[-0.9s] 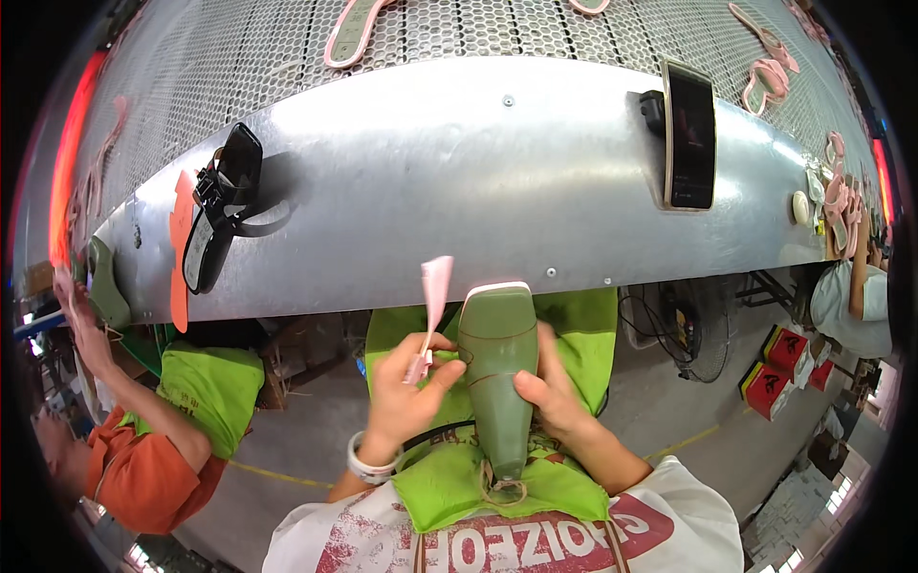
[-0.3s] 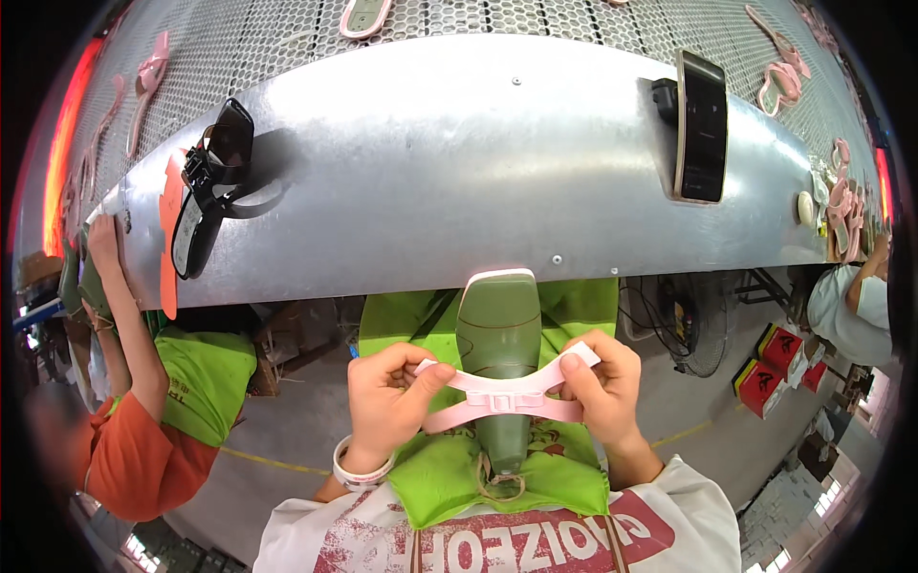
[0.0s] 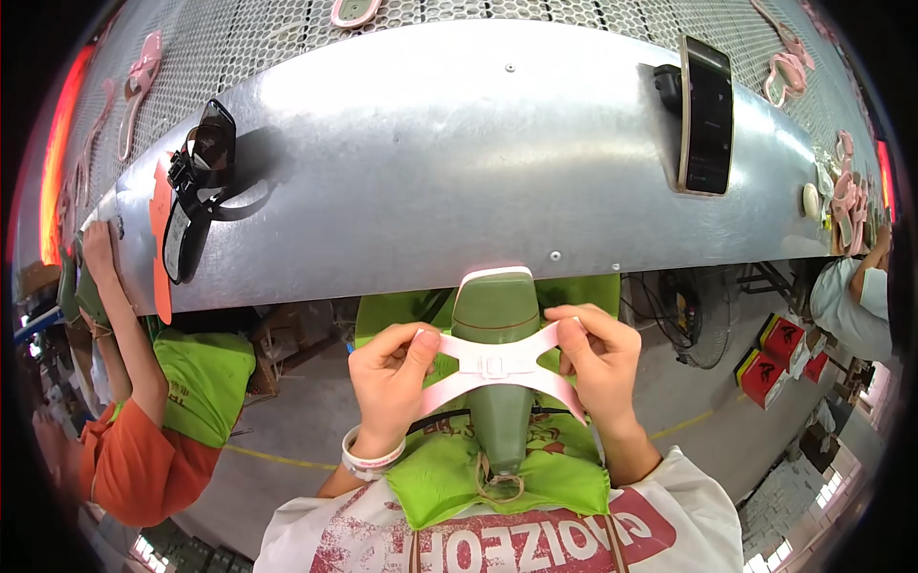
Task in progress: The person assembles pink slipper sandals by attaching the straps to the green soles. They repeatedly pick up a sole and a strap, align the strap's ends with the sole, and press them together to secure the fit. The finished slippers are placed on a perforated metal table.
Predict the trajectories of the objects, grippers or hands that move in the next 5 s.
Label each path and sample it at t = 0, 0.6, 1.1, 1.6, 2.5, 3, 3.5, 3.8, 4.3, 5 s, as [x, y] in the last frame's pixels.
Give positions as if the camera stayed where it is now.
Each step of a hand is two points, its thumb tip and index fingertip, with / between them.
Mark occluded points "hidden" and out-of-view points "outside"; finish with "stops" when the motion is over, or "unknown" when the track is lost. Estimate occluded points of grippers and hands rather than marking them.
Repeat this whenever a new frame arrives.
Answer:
green shoe last with pink-edged sole: [499, 365] [494, 364] [476, 392] [489, 429] [531, 416] [518, 428] [540, 405] [537, 414] [530, 405] [436, 421]
pink buckled sandal strap: [495, 365] [491, 359] [457, 383] [487, 433] [535, 406] [546, 405] [560, 382] [567, 384] [530, 399] [405, 410]
left hand: [433, 335]/[435, 334] [429, 315]/[436, 318] [411, 316]/[427, 327] [467, 348]/[465, 360] [489, 370]/[487, 369] [516, 378]/[515, 363] [496, 419]/[494, 405] [513, 398]/[509, 403] [477, 406]/[481, 375] [423, 452]/[451, 387]
right hand: [563, 323]/[549, 316] [549, 299]/[533, 300] [522, 330]/[514, 328] [527, 399]/[521, 391] [547, 363]/[569, 341] [577, 375]/[550, 319] [578, 357]/[547, 327] [604, 364]/[570, 335] [535, 382]/[524, 349] [503, 414]/[502, 411]

